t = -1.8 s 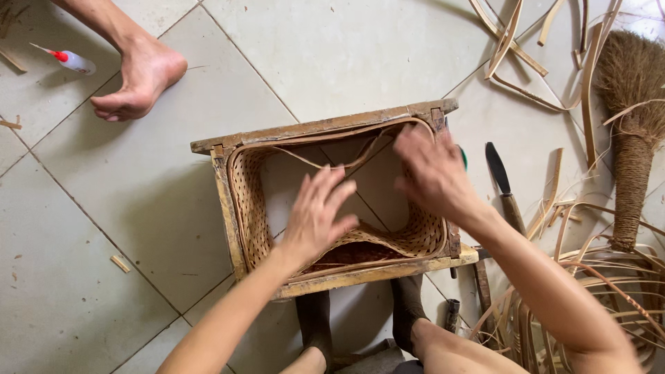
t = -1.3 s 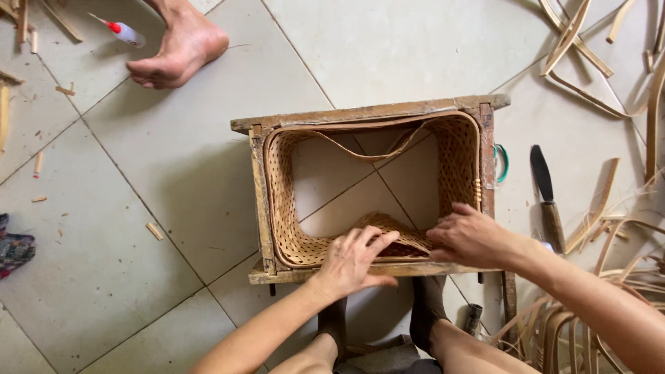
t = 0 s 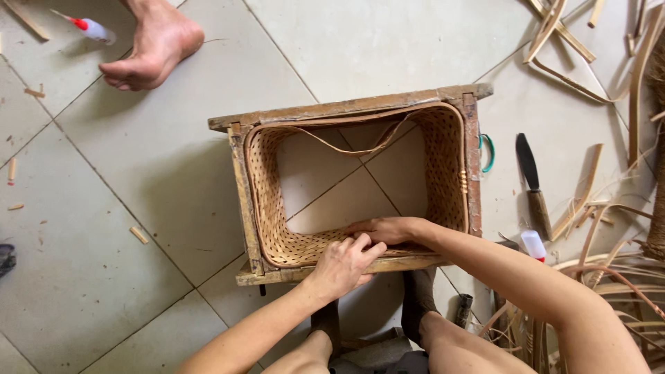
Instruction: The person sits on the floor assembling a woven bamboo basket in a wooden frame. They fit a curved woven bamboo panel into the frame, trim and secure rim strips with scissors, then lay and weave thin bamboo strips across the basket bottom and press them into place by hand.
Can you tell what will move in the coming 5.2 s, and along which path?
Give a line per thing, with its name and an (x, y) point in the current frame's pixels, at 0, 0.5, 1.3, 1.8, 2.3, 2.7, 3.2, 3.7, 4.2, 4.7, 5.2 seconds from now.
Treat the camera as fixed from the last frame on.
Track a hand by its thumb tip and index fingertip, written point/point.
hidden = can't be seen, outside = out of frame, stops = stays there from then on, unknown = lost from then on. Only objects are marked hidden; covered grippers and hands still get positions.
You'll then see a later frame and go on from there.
woven bamboo basket panel: (306, 247) (352, 239) (356, 242) (357, 244) (359, 243) (359, 250) (366, 237) (352, 240) stops
left hand: (373, 282)/(382, 246) (379, 153)/(373, 91) (379, 142)/(361, 97) (383, 135)/(360, 102) (381, 141)/(361, 100) (378, 132)/(361, 100) (378, 134)/(367, 98) (377, 134)/(367, 100) (378, 123)/(362, 94) (360, 120)/(360, 95) (366, 126)/(357, 104)
right hand: (359, 242)/(344, 232) (345, 167)/(333, 153) (341, 174)/(337, 158) (440, 263)/(442, 245) (345, 161)/(339, 144) (301, 257)/(298, 219) (304, 282)/(276, 245) (343, 144)/(341, 141) (368, 138)/(370, 130) (378, 128)/(376, 117) (378, 124)/(378, 117)

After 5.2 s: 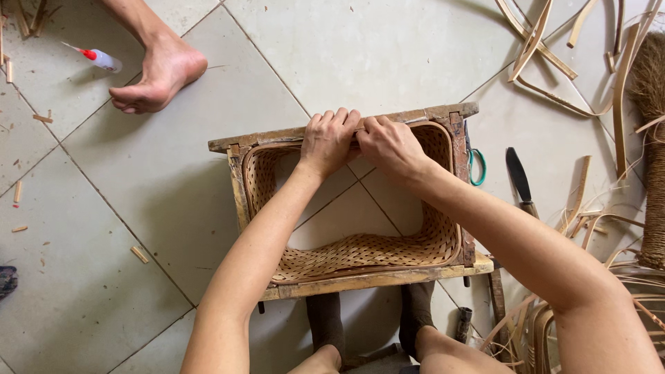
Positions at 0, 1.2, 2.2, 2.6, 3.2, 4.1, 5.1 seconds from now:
rectangular bamboo rim hoop: (569, 50) (569, 50) (569, 50) (569, 50) (576, 42) (458, 130) (360, 198)
left hand: (361, 143)/(352, 122) (370, 132)/(349, 126) (365, 173)/(356, 124) (352, 255)/(357, 237) (340, 258)/(346, 248) (418, 129)/(448, 95) (396, 252)/(404, 245)
right hand: (373, 140)/(373, 133) (357, 155)/(369, 160) (386, 228)/(373, 213) (499, 133)/(523, 104) (521, 126)/(532, 99) (403, 276)/(399, 265) (409, 134)/(412, 129)

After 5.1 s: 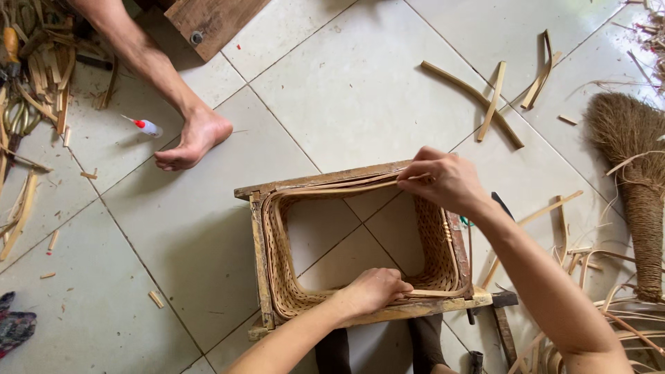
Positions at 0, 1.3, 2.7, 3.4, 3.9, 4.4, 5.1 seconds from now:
green-handled scissors: (464, 219) (464, 219) (464, 219) (464, 219) (464, 219) (454, 204) (453, 315)
left hand: (400, 296)/(408, 290) (341, 217)/(337, 197) (308, 285)/(306, 282) (304, 289)/(304, 290) (370, 318)/(379, 306) (372, 322)/(380, 311) (379, 308)/(385, 304)
right hand: (401, 184)/(404, 180) (437, 236)/(421, 210) (379, 285)/(371, 284) (373, 288)/(366, 285) (440, 259)/(428, 244) (448, 218)/(462, 203) (452, 335)/(456, 296)

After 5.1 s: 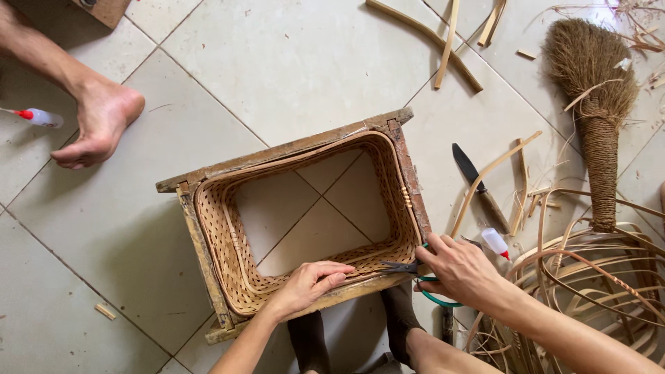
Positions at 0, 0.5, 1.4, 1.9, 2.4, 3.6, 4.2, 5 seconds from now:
green-handled scissors: (418, 270) (408, 270) (396, 271) (389, 271) (386, 271) (374, 275) (373, 272) (369, 273)
left hand: (344, 275)/(351, 269) (345, 274)/(351, 268) (343, 277)/(348, 270) (332, 291)/(340, 273) (332, 283)/(340, 271) (330, 280)/(338, 270) (331, 279)/(339, 269) (313, 291)/(320, 278)
right hand: (419, 288)/(420, 251) (417, 286)/(413, 253) (401, 285)/(406, 256) (398, 282)/(401, 257) (394, 284)/(400, 257) (382, 291)/(386, 261) (379, 292)/(385, 259) (377, 292)/(381, 259)

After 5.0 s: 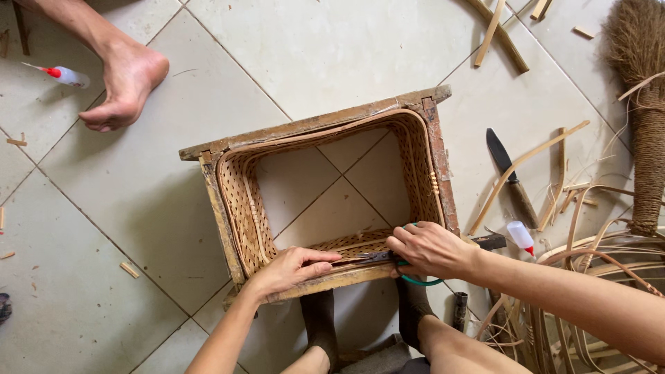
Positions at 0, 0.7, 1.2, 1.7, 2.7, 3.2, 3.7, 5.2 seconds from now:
green-handled scissors: (388, 258) (382, 258) (374, 258) (354, 261) (345, 264) (338, 264) (329, 267) (332, 248)
left hand: (330, 270)/(337, 258) (328, 268)/(334, 258) (306, 280)/(313, 258) (295, 275)/(300, 258) (293, 268)/(296, 262) (292, 268)/(298, 259) (292, 267)/(299, 260) (268, 227)/(272, 215)
right hand: (394, 277)/(401, 245) (384, 278)/(392, 247) (375, 279)/(380, 245) (357, 280)/(365, 246) (346, 283)/(355, 250) (340, 283)/(348, 250) (332, 281)/(339, 250) (328, 251)/(331, 231)

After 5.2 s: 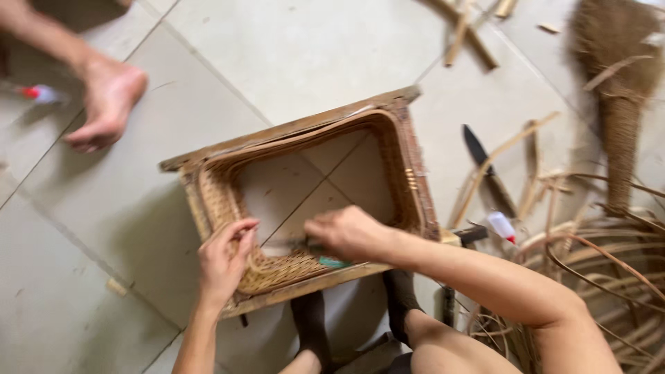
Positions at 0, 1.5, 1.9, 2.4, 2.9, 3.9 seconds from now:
green-handled scissors: (317, 249) (443, 119) stops
black-bladed knife with wooden handle: (488, 172) (578, 192) (431, 245) (433, 246) (431, 267) (499, 247)
left hand: (253, 234)/(257, 222) (331, 266)/(327, 243) (329, 263)/(327, 240) (330, 265)/(328, 242) (330, 269)/(330, 244) (341, 273)/(340, 262)
right hand: (314, 253)/(316, 234) (566, 180)/(562, 167) (373, 253)/(360, 221) (361, 256)/(351, 229) (364, 265)/(352, 234) (441, 227)/(446, 222)

